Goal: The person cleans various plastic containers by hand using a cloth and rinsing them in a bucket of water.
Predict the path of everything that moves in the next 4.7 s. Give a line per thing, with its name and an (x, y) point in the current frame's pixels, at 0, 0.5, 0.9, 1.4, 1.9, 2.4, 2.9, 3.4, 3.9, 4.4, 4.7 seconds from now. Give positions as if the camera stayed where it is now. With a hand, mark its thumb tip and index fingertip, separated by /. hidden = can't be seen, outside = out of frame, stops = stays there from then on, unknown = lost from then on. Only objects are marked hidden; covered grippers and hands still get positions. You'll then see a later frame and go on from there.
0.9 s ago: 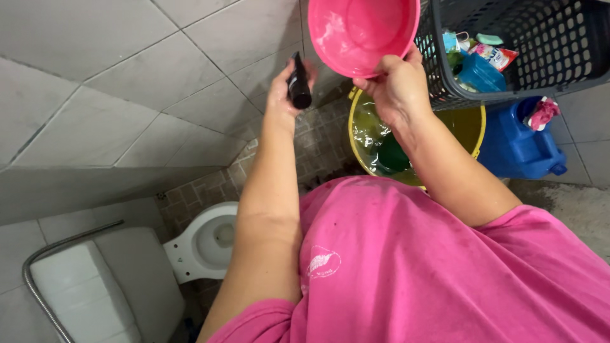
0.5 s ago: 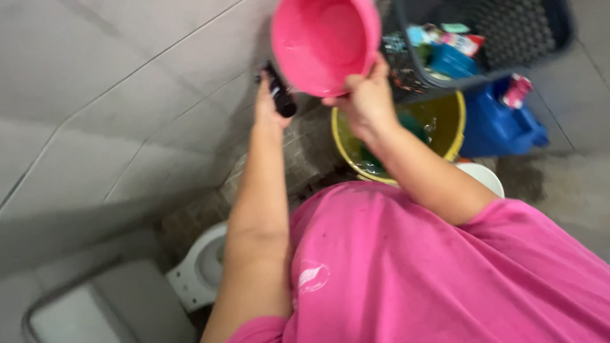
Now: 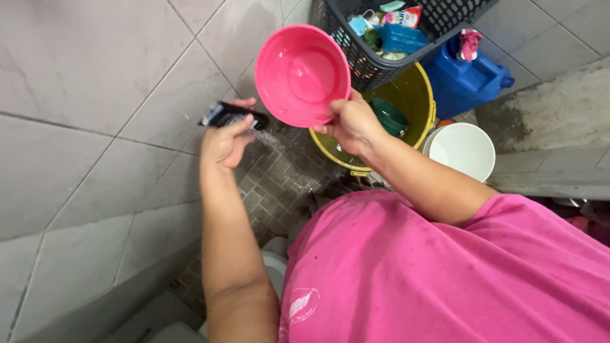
pink plastic bowl: (303, 75) (349, 104) (390, 94) (399, 101) (457, 106) (545, 90) (570, 84) (555, 95) (556, 92) (500, 67) (497, 64)
black squeeze tube: (235, 117) (245, 136) (231, 137) (231, 142) hidden hidden hidden hidden hidden hidden hidden
smoky translucent soap box lid: hidden hidden hidden hidden hidden hidden (392, 82) (389, 68) (387, 57) (354, 47) (342, 62)
left hand: (250, 122)/(243, 107) (256, 137)/(252, 124) (244, 143)/(234, 131) (249, 145)/(236, 134) outside outside (402, 58)/(394, 54) (385, 85)/(382, 82) (383, 51)/(387, 44) (344, 62)/(347, 38) (342, 68)/(345, 57)
right hand: (327, 107)/(325, 83) (375, 128)/(371, 105) (422, 120)/(418, 95) (431, 126)/(425, 103) (488, 138)/(483, 111) (567, 128)/(566, 103) (584, 127)/(570, 111) (577, 133)/(569, 115) (576, 132)/(573, 110) (522, 110)/(507, 105) (525, 103)/(506, 100)

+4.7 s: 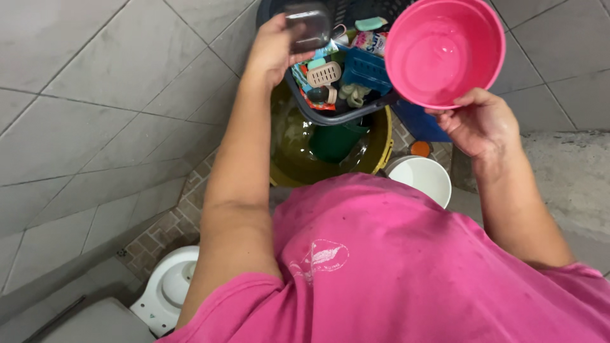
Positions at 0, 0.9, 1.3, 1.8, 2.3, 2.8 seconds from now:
pink plastic bowl: (444, 51) (513, 137) (513, 135) (531, 144) (555, 130) (502, 97)
smoky translucent soap box lid: (307, 26) (346, 88) (337, 97) (337, 97) (337, 97) hidden
blue plastic soap dish: (366, 70) (366, 70) (406, 102) (367, 92) stops
dark plastic soap box tray: hidden hidden hidden (418, 106) (423, 98) (393, 0)
left hand: (301, 29)/(306, 18) (344, 71)/(346, 62) (381, 108)/(386, 102) (399, 93)/(397, 88) (426, 87)/(428, 81) outside
right hand: (462, 95)/(447, 90) (513, 180)/(499, 169) (517, 179)/(508, 172) (538, 188)/(530, 180) (565, 171)/(560, 166) (508, 143)/(503, 138)

